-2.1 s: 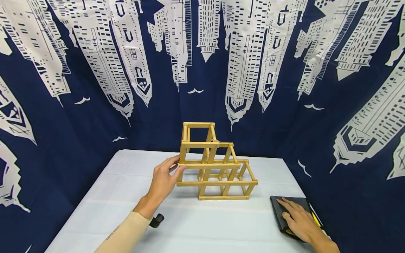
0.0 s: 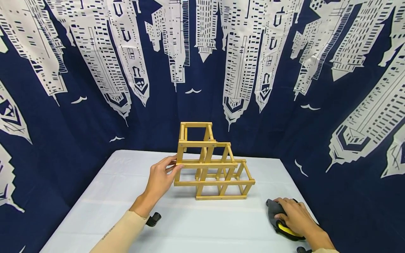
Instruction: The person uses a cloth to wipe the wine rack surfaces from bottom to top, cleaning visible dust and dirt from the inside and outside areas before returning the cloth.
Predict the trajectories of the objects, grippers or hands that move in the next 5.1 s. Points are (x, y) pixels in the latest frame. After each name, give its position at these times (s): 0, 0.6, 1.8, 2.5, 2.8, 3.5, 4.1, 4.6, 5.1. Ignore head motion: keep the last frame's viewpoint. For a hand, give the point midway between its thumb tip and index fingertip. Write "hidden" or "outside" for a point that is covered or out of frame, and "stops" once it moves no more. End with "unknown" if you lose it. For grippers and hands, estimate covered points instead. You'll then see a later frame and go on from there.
gray and yellow cloth: (282, 217) (260, 210) (204, 208) (203, 209) (209, 209) (242, 208) (243, 207) (215, 207) (196, 206)
right hand: (278, 209) (260, 201) (203, 202) (206, 208) (213, 207) (246, 207) (247, 206) (220, 205) (200, 204)

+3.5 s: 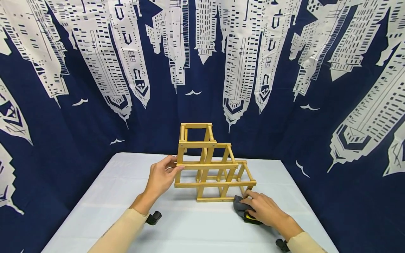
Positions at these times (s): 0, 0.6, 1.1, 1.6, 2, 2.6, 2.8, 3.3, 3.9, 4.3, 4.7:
gray and yellow cloth: (244, 209) (244, 208) (216, 208) (197, 207) (201, 202) (201, 203) (201, 201) (201, 196) (203, 199) (226, 195) (225, 201)
right hand: (248, 209) (248, 207) (221, 207) (201, 206) (206, 202) (207, 202) (207, 200) (207, 196) (210, 200) (231, 197) (231, 201)

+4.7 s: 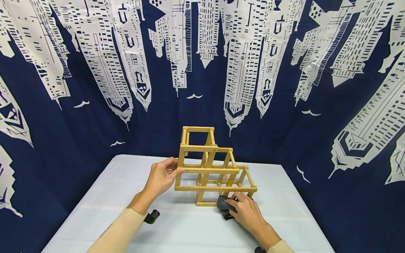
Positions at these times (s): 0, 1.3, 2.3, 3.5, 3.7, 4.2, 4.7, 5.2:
gray and yellow cloth: (225, 205) (247, 203) (254, 199) (234, 195) (224, 195) (197, 194) (178, 193) (207, 194)
right hand: (232, 206) (253, 205) (260, 199) (239, 195) (230, 196) (201, 196) (183, 194) (212, 194)

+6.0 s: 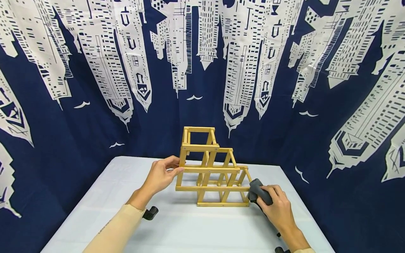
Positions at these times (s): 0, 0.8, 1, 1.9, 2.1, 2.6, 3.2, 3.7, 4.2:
gray and yellow cloth: (259, 192) (237, 185) (235, 189) (231, 186) (217, 186) (207, 190) (209, 182) (206, 184) (183, 183)
left hand: (189, 168) (189, 167) (189, 167) (189, 166) (189, 166) (188, 167) (188, 167) (188, 150) (192, 148)
right hand: (265, 193) (242, 184) (241, 188) (235, 185) (222, 186) (211, 190) (213, 182) (210, 185) (188, 185)

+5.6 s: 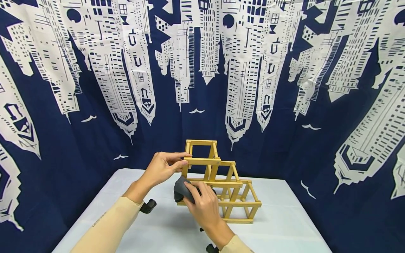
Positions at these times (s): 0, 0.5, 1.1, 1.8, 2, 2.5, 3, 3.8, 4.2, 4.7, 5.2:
gray and yellow cloth: (184, 190) (211, 191) (235, 190) (183, 190) (187, 190) (214, 175) (213, 180) (214, 175) (193, 177) (184, 182) (186, 175)
right hand: (189, 189) (217, 190) (240, 187) (188, 188) (192, 188) (218, 175) (218, 181) (219, 175) (198, 178) (190, 182) (192, 175)

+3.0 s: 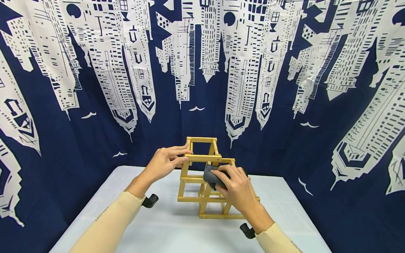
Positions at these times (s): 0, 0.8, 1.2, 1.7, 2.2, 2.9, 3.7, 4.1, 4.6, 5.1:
gray and yellow cloth: (213, 176) (215, 172) (194, 173) (185, 179) (187, 172) (190, 164) (218, 166) (192, 164) (202, 165) (234, 170)
left hand: (194, 157) (193, 156) (193, 155) (193, 155) (193, 155) (192, 152) (192, 152) (192, 152) (193, 153) (205, 174)
right hand: (218, 178) (219, 172) (199, 175) (191, 179) (193, 172) (196, 164) (223, 163) (198, 163) (208, 164) (240, 168)

